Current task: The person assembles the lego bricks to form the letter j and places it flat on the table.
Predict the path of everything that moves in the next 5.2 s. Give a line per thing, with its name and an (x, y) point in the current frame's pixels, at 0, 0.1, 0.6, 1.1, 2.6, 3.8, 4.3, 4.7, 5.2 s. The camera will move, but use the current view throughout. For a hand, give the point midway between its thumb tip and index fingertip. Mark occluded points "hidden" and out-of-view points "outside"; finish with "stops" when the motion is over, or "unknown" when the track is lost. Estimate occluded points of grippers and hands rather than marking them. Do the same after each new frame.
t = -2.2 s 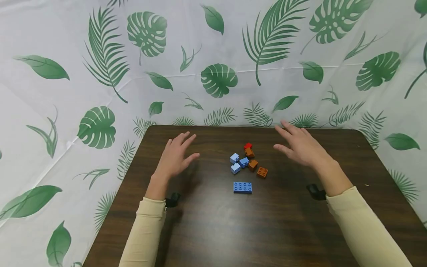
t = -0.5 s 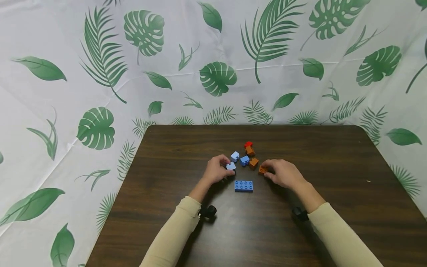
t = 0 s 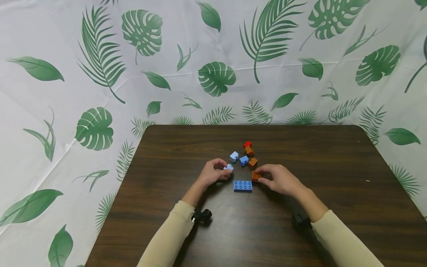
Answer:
light blue square lego brick: (230, 168) (228, 169) (227, 171) (228, 171) (227, 171) (233, 181) stops
orange square lego brick: (256, 177) (255, 179) (252, 184) stops
left hand: (232, 170) (231, 170) (231, 171) (231, 172) (231, 172) (238, 182) (239, 183) stops
right hand: (259, 176) (257, 179) (254, 185) stops

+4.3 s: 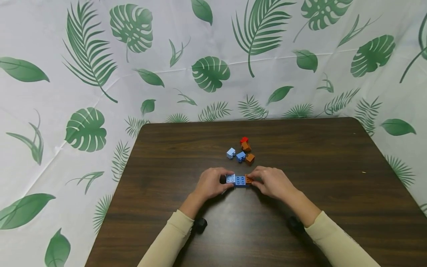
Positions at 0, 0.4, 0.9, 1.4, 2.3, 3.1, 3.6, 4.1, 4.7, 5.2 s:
orange square lego brick: (250, 158) (250, 158) (250, 158) (250, 158) (254, 157) (255, 162) (250, 174) stops
right hand: (252, 181) (252, 181) (252, 181) (252, 158) (254, 158) (258, 165) (252, 179) stops

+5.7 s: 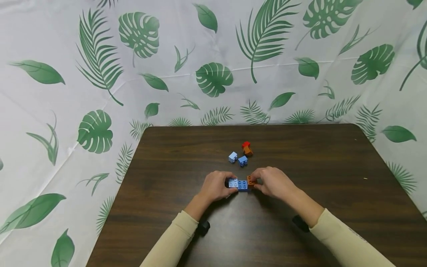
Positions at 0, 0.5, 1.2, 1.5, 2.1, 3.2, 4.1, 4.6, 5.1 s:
blue square lego brick: (243, 161) (243, 161) (242, 161) (242, 161) (246, 164) (249, 164) (253, 176) stops
right hand: (254, 185) (253, 183) (245, 164) (244, 164) (248, 160) (251, 165) (254, 179) stops

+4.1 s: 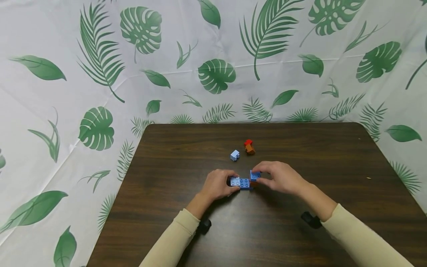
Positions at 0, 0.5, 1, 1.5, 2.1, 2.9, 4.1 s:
right hand: (256, 177) (256, 178) (256, 178) (256, 179) (255, 178) (255, 179) (252, 153)

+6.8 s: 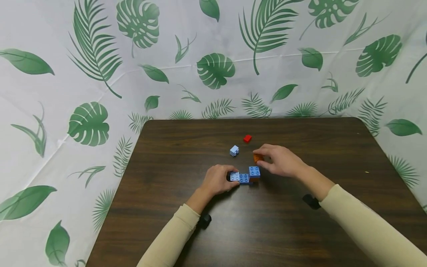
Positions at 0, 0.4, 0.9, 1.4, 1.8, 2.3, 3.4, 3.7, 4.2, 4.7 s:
orange square lego brick: (258, 158) (256, 163) (255, 167) stops
right hand: (258, 158) (254, 165) (255, 169) (256, 170) (255, 170) (255, 170) (254, 171) (249, 168) (244, 154) (237, 155)

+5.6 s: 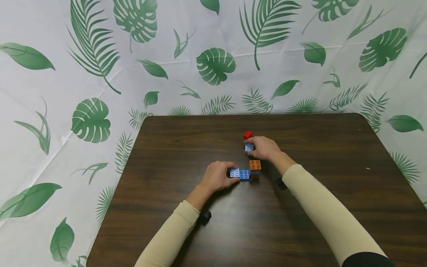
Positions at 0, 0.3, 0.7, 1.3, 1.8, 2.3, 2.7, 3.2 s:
light blue square lego brick: (249, 148) (249, 149) (252, 146) (257, 145) (258, 157) (256, 161) stops
right hand: (248, 148) (250, 148) (252, 146) (259, 146) (260, 159) (258, 164) stops

